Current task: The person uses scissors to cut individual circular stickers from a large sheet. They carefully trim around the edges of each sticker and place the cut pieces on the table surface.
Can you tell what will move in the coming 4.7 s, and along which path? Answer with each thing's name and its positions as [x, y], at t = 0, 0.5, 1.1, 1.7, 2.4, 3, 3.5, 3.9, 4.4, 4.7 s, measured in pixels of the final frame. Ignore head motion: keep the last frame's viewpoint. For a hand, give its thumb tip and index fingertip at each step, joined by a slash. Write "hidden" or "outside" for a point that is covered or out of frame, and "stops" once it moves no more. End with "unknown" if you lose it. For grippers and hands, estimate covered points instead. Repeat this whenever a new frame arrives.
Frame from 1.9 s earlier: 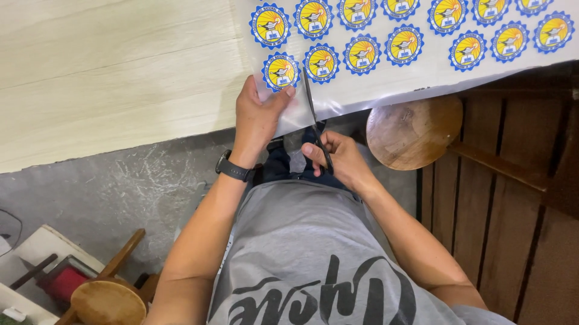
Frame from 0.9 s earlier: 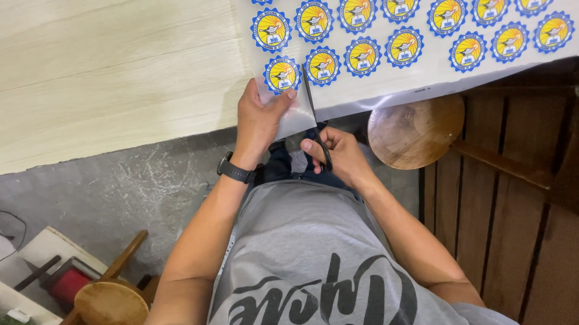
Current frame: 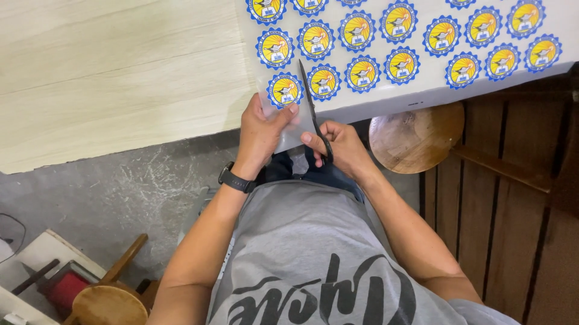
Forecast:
black scissors: [314, 117] [313, 123] [317, 103] [317, 106] [312, 109] [303, 116] [294, 100] [308, 95] [327, 139] [318, 147]
large sticker sheet: [409, 54] [400, 33] [371, 12] [369, 14] [371, 19] [377, 18] outside outside outside [378, 48]
round blue and yellow sticker: [285, 91] [277, 105] [266, 132] [266, 135] [270, 138] [278, 141] [212, 131] [161, 106] [133, 63] [133, 63]
round blue and yellow sticker: [275, 49] [275, 49] [275, 49] [275, 49] [275, 49] [275, 49] [275, 49] [275, 49] [275, 49] [249, 77]
left hand: [297, 101]/[280, 95] [276, 106]/[273, 109] [264, 128]/[269, 143] [265, 130]/[273, 146] [269, 133]/[276, 144] [276, 138]/[282, 148] [234, 134]/[223, 135] [186, 114]/[148, 114] [271, 82]/[246, 66] [266, 75]/[238, 50]
right hand: [302, 137]/[316, 146] [310, 144]/[321, 149] [335, 121]/[350, 107] [342, 125]/[354, 111] [339, 128]/[350, 112] [327, 134]/[337, 118] [314, 132]/[321, 119] [313, 129]/[326, 126] [323, 168]/[332, 170] [315, 175]/[325, 176]

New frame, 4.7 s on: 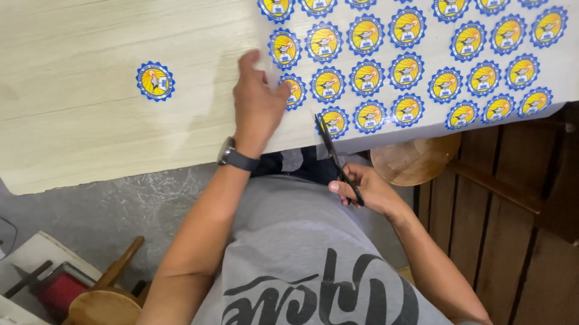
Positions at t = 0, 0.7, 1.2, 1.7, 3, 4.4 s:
black scissors: [335, 158] [380, 168] [376, 151] [357, 172] [310, 128] [349, 65]
large sticker sheet: [407, 63] [425, 53] [413, 59] [405, 55] [396, 35] [437, 57]
round blue and yellow sticker: [289, 92] [292, 68] [281, 59] [281, 59] [279, 48] hidden
left hand: [287, 85]/[260, 59] [285, 77]/[275, 94] [313, 142]/[313, 149] [328, 126]/[325, 128] [289, 48]/[271, 52] [298, 50]/[288, 52]
right hand: [332, 186]/[341, 187] [374, 198]/[378, 193] [373, 184]/[377, 176] [352, 202]/[357, 198] [302, 152]/[315, 159] [330, 52]/[340, 70]

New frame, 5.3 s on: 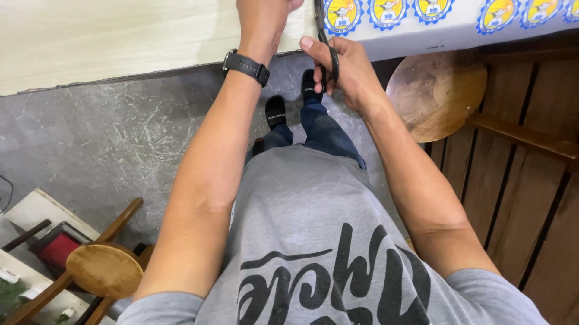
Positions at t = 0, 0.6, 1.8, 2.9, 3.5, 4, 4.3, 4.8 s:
black scissors: [323, 38] [316, 52] [315, 54] [315, 45] [315, 42] [315, 36] [315, 26] [310, 18]
large sticker sheet: [443, 20] [426, 31] [425, 34] [423, 30] [422, 31] [422, 31] [424, 28] [422, 22]
round blue and yellow sticker: hidden [286, 7] [286, 10] [286, 20] [287, 25] [288, 29] [288, 32] [284, 37]
left hand: outside [293, 4]/outside [295, 15]/[284, 22] [296, 24]/[288, 23] [296, 29]/[289, 29] [298, 32]/[290, 34] [298, 34]/[289, 37] [294, 39]/[286, 39]
right hand: [302, 41]/[320, 58] [300, 76]/[317, 92] [297, 75]/[324, 90] [297, 61]/[325, 78] [296, 54]/[320, 72] [297, 46]/[324, 66] [295, 33]/[315, 56] [291, 23]/[312, 47]

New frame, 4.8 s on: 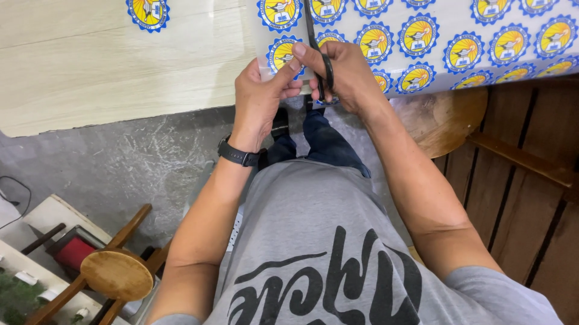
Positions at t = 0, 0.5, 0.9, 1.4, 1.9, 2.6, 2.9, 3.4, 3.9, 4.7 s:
black scissors: [313, 40] [312, 36] [312, 29] [311, 24] [308, 16] [308, 9] [309, 3] outside outside outside
large sticker sheet: [425, 44] [423, 43] [424, 44] [424, 43] [421, 37] [419, 34] [420, 33] [418, 29] [423, 19] [424, 8]
round blue and yellow sticker: [287, 58] [288, 62] [289, 65] [288, 68] [289, 73] [290, 80] [291, 83] [291, 85] [288, 88] [289, 94]
left hand: [297, 60]/[290, 59] [297, 65]/[290, 65] [296, 69]/[290, 65] [296, 72]/[290, 68] [297, 78]/[291, 73] [297, 84]/[293, 77] [299, 88]/[294, 81] [297, 89]/[294, 81] [297, 93]/[292, 84] [296, 97]/[292, 88]
right hand: [294, 46]/[315, 67] [292, 39]/[317, 63] [289, 30]/[315, 59] [288, 20]/[310, 53] [285, 9]/[307, 42] [283, 6]/[306, 33] outside/[307, 31] outside/[305, 26] outside/[298, 22] outside/[295, 12]

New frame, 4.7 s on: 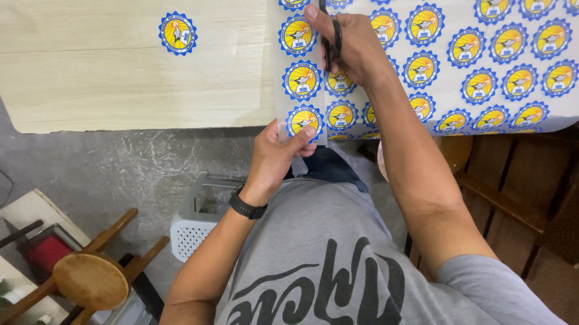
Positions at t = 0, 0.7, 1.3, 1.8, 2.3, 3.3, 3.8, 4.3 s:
black scissors: [326, 18] [328, 19] [329, 12] [329, 6] [330, 3] outside outside hidden
large sticker sheet: [432, 68] [432, 66] [432, 63] [432, 62] [431, 60] stops
round blue and yellow sticker: [305, 124] [304, 127] [305, 131] [305, 135] [304, 140] [304, 143] [304, 145] [301, 150]
left hand: [312, 129]/[307, 119] [311, 133]/[307, 124] [311, 136]/[306, 126] [312, 140]/[307, 129] [311, 145]/[308, 136] [311, 149]/[308, 140] [310, 150]/[307, 142] [310, 152]/[301, 150]
right hand: [307, 9]/[320, 56] [306, 4]/[313, 35] outside/[312, 4] outside/[317, 7] outside/[313, 1] outside outside unknown

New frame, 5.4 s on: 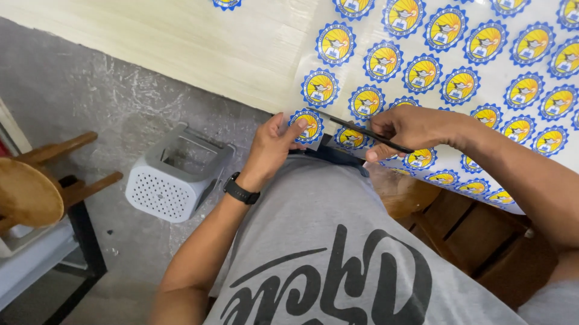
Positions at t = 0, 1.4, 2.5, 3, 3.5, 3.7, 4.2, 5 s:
black scissors: [360, 130] [359, 130] [346, 128] [370, 137] [409, 117] [396, 120] [380, 124] [373, 123]
large sticker sheet: [448, 86] [445, 84] [448, 85] [463, 89] [463, 89] [459, 87] stops
round blue and yellow sticker: [306, 126] [303, 130] [308, 134] [277, 72] [258, 63] stops
left hand: [305, 119]/[302, 123] [309, 121]/[306, 128] [314, 127]/[312, 133] [281, 72]/[264, 72] [327, 107]/[303, 97] [312, 108]/[296, 100] [312, 116]/[306, 108] [319, 119]/[312, 113]
right hand: [368, 159]/[385, 149] [373, 160]/[389, 149] [362, 157]/[376, 147] [389, 168]/[403, 154] [422, 154]/[440, 146] [412, 154]/[434, 143] [397, 153]/[415, 143] [385, 152]/[399, 144]

